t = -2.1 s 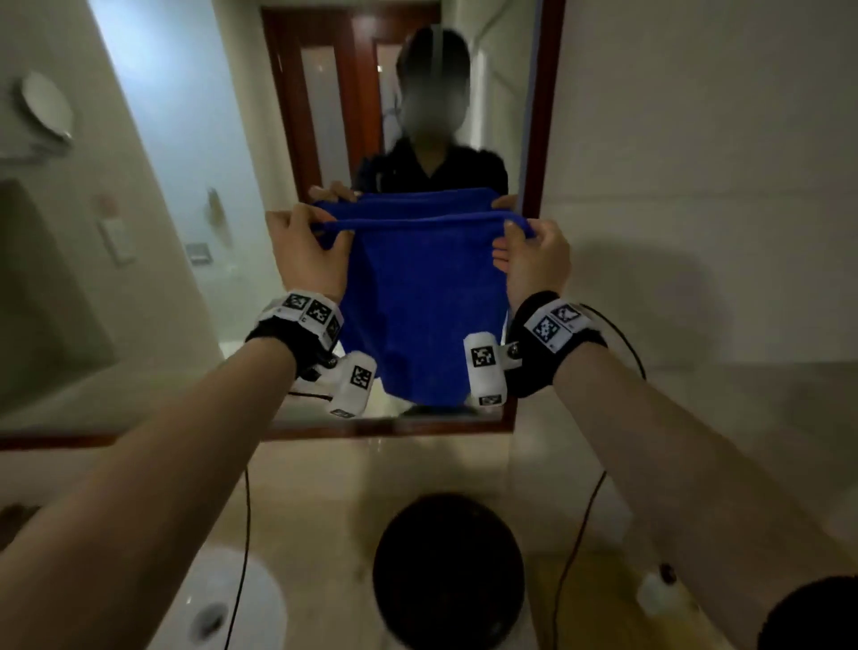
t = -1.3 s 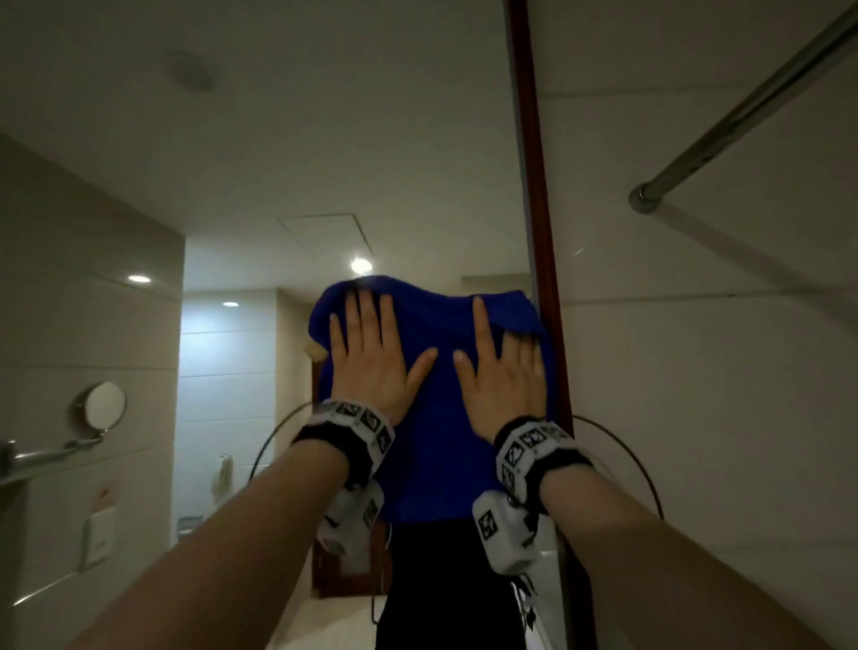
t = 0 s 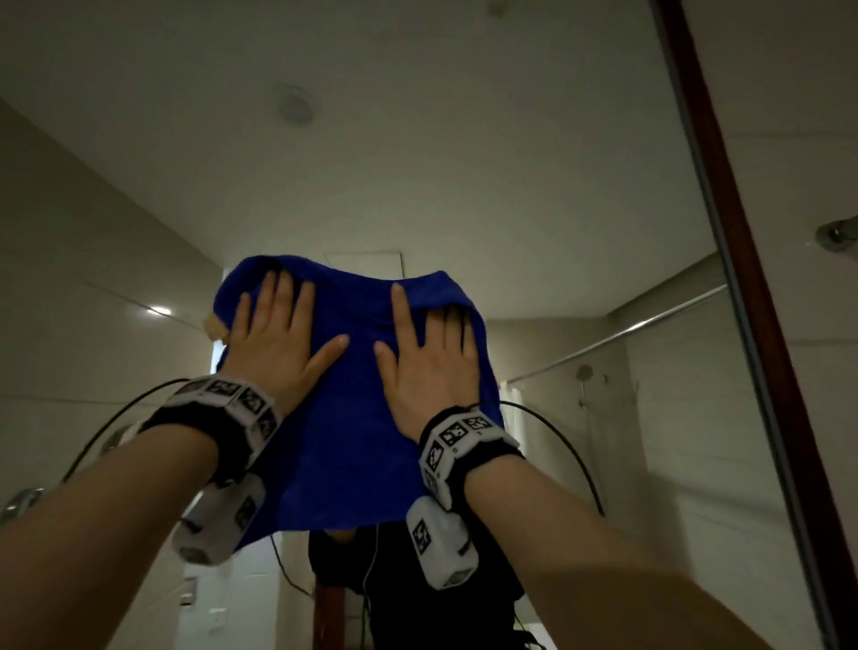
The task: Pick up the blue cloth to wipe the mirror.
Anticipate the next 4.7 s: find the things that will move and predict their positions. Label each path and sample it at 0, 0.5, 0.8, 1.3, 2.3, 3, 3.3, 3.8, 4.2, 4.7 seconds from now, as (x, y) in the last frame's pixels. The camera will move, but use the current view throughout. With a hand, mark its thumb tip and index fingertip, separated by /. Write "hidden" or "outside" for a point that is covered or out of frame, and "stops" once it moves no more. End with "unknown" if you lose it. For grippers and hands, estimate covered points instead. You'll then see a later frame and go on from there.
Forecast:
blue cloth: (355, 391) (354, 405) (348, 403) (317, 399) outside outside (86, 414) (426, 407) (667, 406) (648, 506)
left hand: (346, 334)/(308, 278) (344, 349)/(298, 298) (344, 351)/(299, 297) (318, 350)/(302, 299) outside outside (77, 362)/(55, 321) (435, 357)/(401, 306) (678, 357)/(643, 311) (659, 460)/(651, 401)
right hand: (380, 343)/(403, 284) (376, 348)/(402, 290) (375, 345)/(404, 289) (333, 343)/(365, 290) outside outside (100, 371)/(119, 313) (452, 365)/(472, 312) (690, 369)/(705, 319) (679, 461)/(709, 411)

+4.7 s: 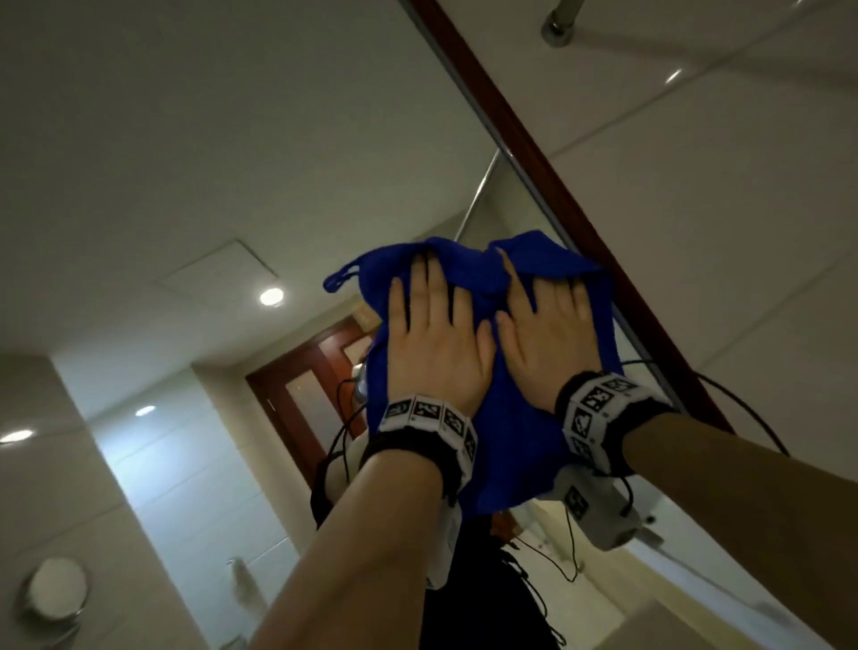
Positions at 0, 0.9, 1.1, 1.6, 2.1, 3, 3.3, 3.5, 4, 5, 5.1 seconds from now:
blue cloth: (493, 365) outside outside outside outside (411, 466) (563, 397) (563, 401) (627, 566) outside outside
left hand: (482, 320)/(458, 269) outside outside outside outside (394, 422)/(351, 367) (563, 366)/(523, 321) (562, 370)/(522, 329) (625, 539)/(603, 470) outside outside
right hand: (500, 310)/(507, 251) outside outside outside outside (412, 424)/(395, 355) (567, 359)/(553, 307) (568, 361)/(556, 311) (634, 523)/(626, 470) outside outside

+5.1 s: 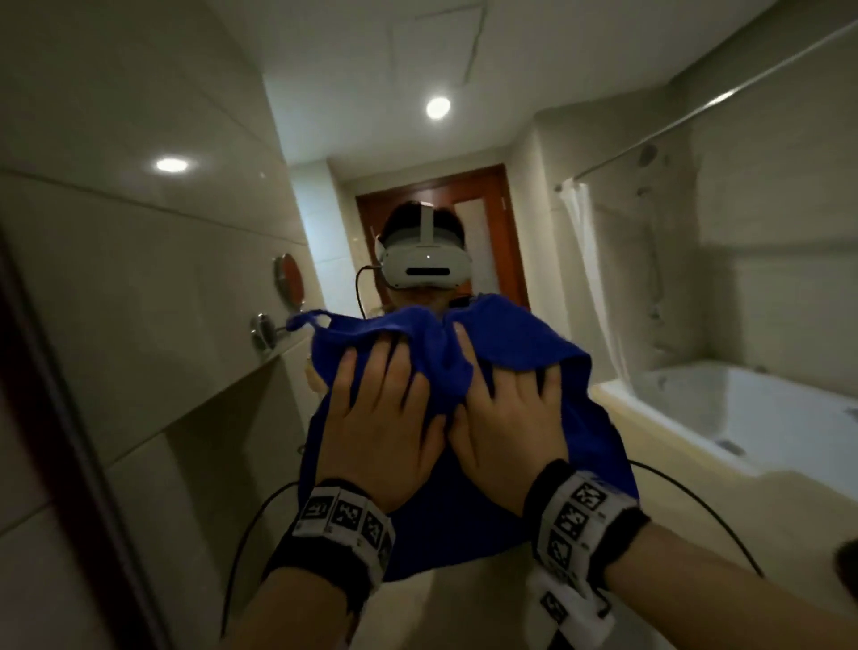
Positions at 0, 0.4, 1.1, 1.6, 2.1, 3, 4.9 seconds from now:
blue cloth: (453, 426) (216, 502) (441, 565) (785, 498) outside outside outside
left hand: (440, 415)/(417, 378) (208, 484)/(188, 437) (435, 546)/(399, 507) (778, 491)/(709, 465) outside outside outside
right hand: (455, 406)/(469, 328) (220, 514)/(192, 431) (460, 576)/(426, 512) (824, 501)/(789, 451) outside outside outside

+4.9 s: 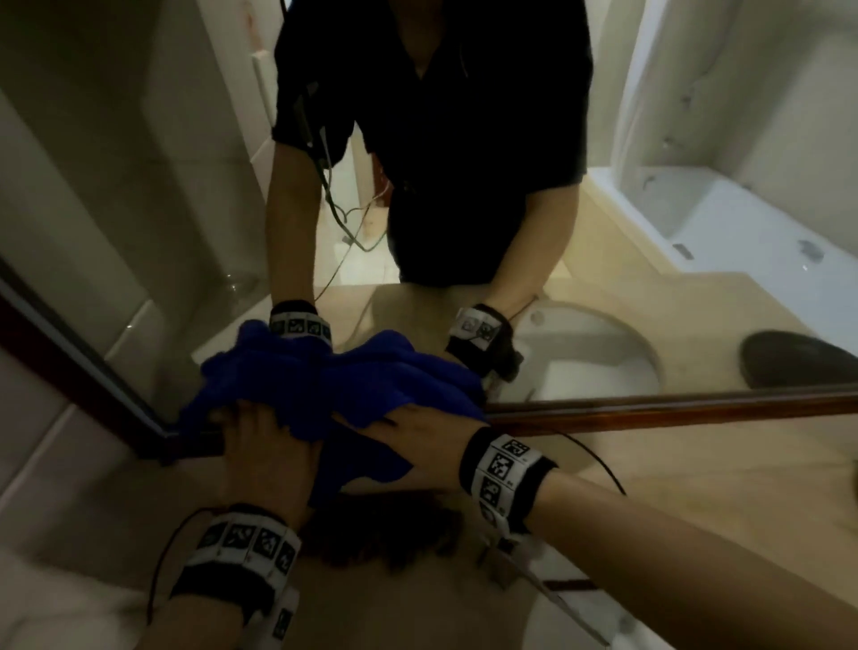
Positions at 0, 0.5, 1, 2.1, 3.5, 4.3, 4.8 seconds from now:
blue cloth: (335, 409) (561, 394) (823, 379) outside hidden hidden hidden
left hand: (311, 477)/(279, 459) (515, 471)/(531, 428) (801, 427)/(847, 369) outside unknown
right hand: (373, 462)/(342, 409) (624, 469)/(581, 410) outside/(818, 390) outside unknown

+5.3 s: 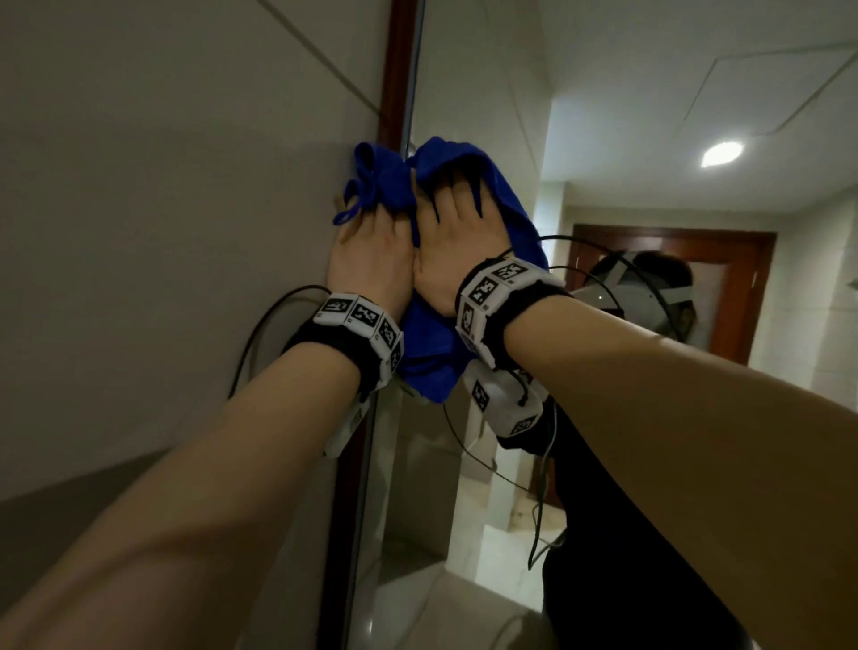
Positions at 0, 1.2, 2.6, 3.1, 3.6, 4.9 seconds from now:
blue cloth: (429, 257) outside outside hidden hidden hidden
left hand: (403, 237)/(394, 207) outside outside unknown
right hand: (415, 239)/(416, 177) outside outside unknown

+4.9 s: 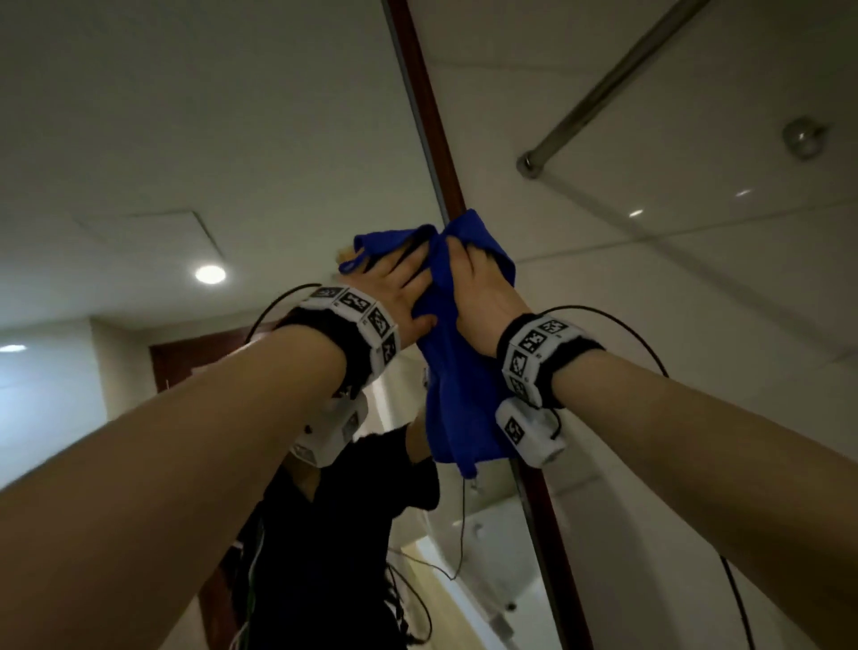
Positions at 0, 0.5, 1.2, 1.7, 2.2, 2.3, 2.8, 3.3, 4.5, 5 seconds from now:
blue cloth: (449, 322) (422, 250) (77, 265) outside outside outside outside outside (338, 384) (1, 483)
left hand: (435, 314)/(440, 253) (399, 236)/(401, 174) outside outside outside outside unknown
right hand: (454, 300)/(453, 235) (414, 214)/(426, 155) (87, 196)/(153, 136) outside outside outside outside outside (364, 341)/(407, 292) (61, 401)/(140, 330)

